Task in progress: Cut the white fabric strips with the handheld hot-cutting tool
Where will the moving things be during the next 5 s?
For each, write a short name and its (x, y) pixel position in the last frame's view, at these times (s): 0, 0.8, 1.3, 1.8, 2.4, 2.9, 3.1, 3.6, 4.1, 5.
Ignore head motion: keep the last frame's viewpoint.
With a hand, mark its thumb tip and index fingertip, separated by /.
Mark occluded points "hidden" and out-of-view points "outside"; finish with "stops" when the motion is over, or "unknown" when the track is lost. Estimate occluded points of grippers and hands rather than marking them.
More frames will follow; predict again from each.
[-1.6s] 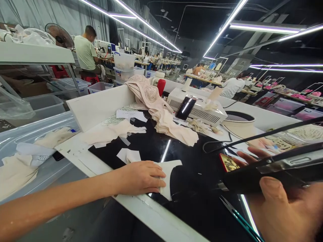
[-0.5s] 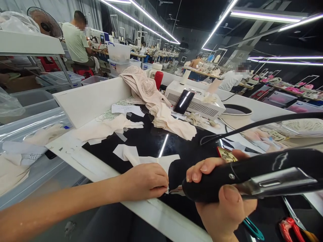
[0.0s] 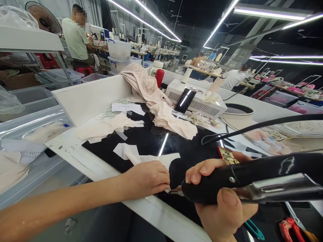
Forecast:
black handheld hot-cutting tool: (255, 179) (253, 179) (253, 179) (253, 179) (254, 177) (253, 176) (256, 177) (284, 166) (279, 165) (268, 162)
white fabric piece: (150, 161) (150, 161) (149, 161) (149, 162) (150, 162) (150, 162) (151, 162) (160, 177) (150, 189) (152, 191)
left hand: (171, 187)/(169, 189) (164, 181)/(168, 189) (166, 187)/(167, 189) (165, 189)/(167, 190) (166, 191)/(169, 191) (165, 190)/(169, 191) (165, 192)/(170, 188) (166, 209)/(172, 203) (172, 193)/(182, 183) (177, 190)/(181, 182)
right hand: (222, 180)/(238, 155) (223, 179)/(236, 155) (224, 180)/(238, 155) (225, 177)/(239, 155) (218, 172)/(235, 153) (216, 172)/(234, 153) (217, 176)/(233, 156) (247, 159)/(265, 148) (242, 159)/(256, 147) (237, 158)/(247, 146)

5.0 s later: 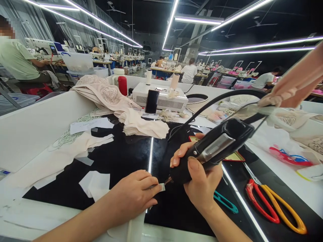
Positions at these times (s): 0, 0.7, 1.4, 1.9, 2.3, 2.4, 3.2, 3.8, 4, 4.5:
black handheld hot-cutting tool: (212, 150) (220, 155) (208, 152) (212, 153) (215, 154) (218, 158) (219, 162) (230, 174) (235, 178) (239, 187)
white fabric piece: (134, 215) (139, 215) (140, 216) (141, 216) (142, 216) (141, 217) (140, 217) (121, 189) (120, 189) (126, 189)
left hand: (160, 201)/(162, 189) (153, 201)/(157, 195) (151, 203)/(156, 198) (151, 203)/(155, 199) (149, 202)/(155, 198) (149, 202)/(155, 198) (150, 202)/(155, 198) (132, 204)/(152, 193) (131, 203)/(150, 195) (144, 205)/(150, 201)
right hand: (189, 154)/(197, 138) (191, 163)/(201, 143) (183, 158)/(191, 141) (185, 158)/(195, 140) (189, 159)/(199, 141) (191, 165)/(200, 143) (194, 169)/(203, 145) (194, 180)/(206, 155) (195, 182)/(208, 159) (196, 190)/(210, 165)

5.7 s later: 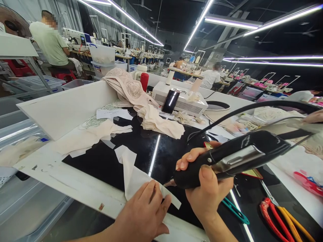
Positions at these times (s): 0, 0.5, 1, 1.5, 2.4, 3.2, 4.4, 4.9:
black handheld hot-cutting tool: (231, 159) (230, 166) (224, 167) (217, 160) (249, 167) (262, 185) (256, 183) (250, 181)
white fabric piece: (139, 180) (139, 179) (138, 179) (138, 177) (152, 184) (157, 181) (148, 177) (145, 176)
left hand: (168, 231)/(168, 196) (164, 230)/(164, 196) (157, 234)/(161, 199) (156, 231)/(160, 198) (141, 180)/(150, 178) (152, 181)/(153, 172) (162, 204)/(168, 197) (158, 200)/(167, 197)
right hand: (199, 161)/(210, 147) (196, 167)/(208, 152) (197, 169)/(208, 151) (187, 162)/(198, 146) (220, 167)/(229, 149) (223, 185)/(229, 164) (222, 185)/(228, 164) (222, 179)/(231, 159)

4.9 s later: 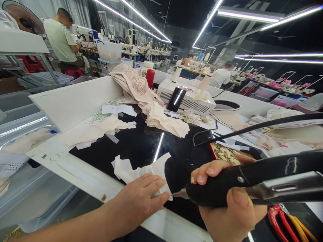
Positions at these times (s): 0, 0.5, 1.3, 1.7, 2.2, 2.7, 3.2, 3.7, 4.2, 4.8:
black handheld hot-cutting tool: (260, 183) (251, 167) (245, 161) (250, 169) (250, 170) (249, 169) (240, 160) (235, 154) (229, 149) (223, 142)
white fabric piece: (147, 172) (147, 171) (145, 177) (158, 200) (149, 198) (149, 202) stops
left hand: (159, 196)/(168, 194) (162, 197)/(168, 194) (165, 220)/(170, 197) (162, 188)/(167, 184) (154, 182)/(161, 182) (154, 192)/(161, 186) (154, 194)/(162, 187) (155, 195)/(163, 187) (156, 196)/(163, 188) (155, 193)/(163, 186)
right hand: (228, 178)/(239, 159) (212, 164)/(227, 150) (206, 156)/(221, 145) (212, 166)/(224, 151) (212, 169)/(223, 152) (211, 168)/(221, 152) (204, 157)/(216, 144) (198, 150)/(211, 139) (193, 145)/(206, 135) (192, 141)/(205, 131)

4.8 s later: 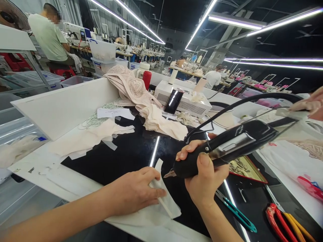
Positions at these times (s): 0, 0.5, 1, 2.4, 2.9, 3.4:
black handheld hot-cutting tool: (226, 148) (238, 146) (243, 153) stops
white fabric piece: (153, 212) (155, 207) (158, 177) (152, 156) stops
left hand: (157, 202)/(165, 193) (164, 196)/(166, 192) (163, 163)/(162, 164) (143, 149)/(145, 148) (152, 106)/(148, 110) (162, 99)/(157, 103)
right hand: (198, 149)/(209, 137) (222, 150)/(230, 144) (158, 177)/(158, 160) (169, 142)/(164, 143) unknown

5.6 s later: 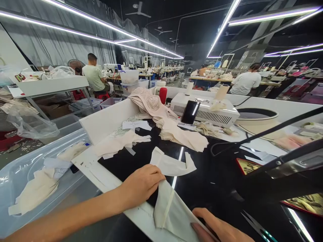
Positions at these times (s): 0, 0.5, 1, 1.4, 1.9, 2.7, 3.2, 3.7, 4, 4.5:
black handheld hot-cutting tool: (288, 178) (288, 178) (287, 165) (245, 152) (237, 156) (234, 156) (231, 157) (231, 157) (230, 157) (234, 157)
left hand: (158, 181)/(165, 181) (155, 187)/(163, 187) (151, 190)/(164, 192) (155, 194)/(166, 193) (156, 192)/(165, 191) (155, 190)/(164, 190) (158, 189)/(165, 189) (157, 188)/(163, 192) (156, 188)/(164, 190) (156, 189)/(164, 190)

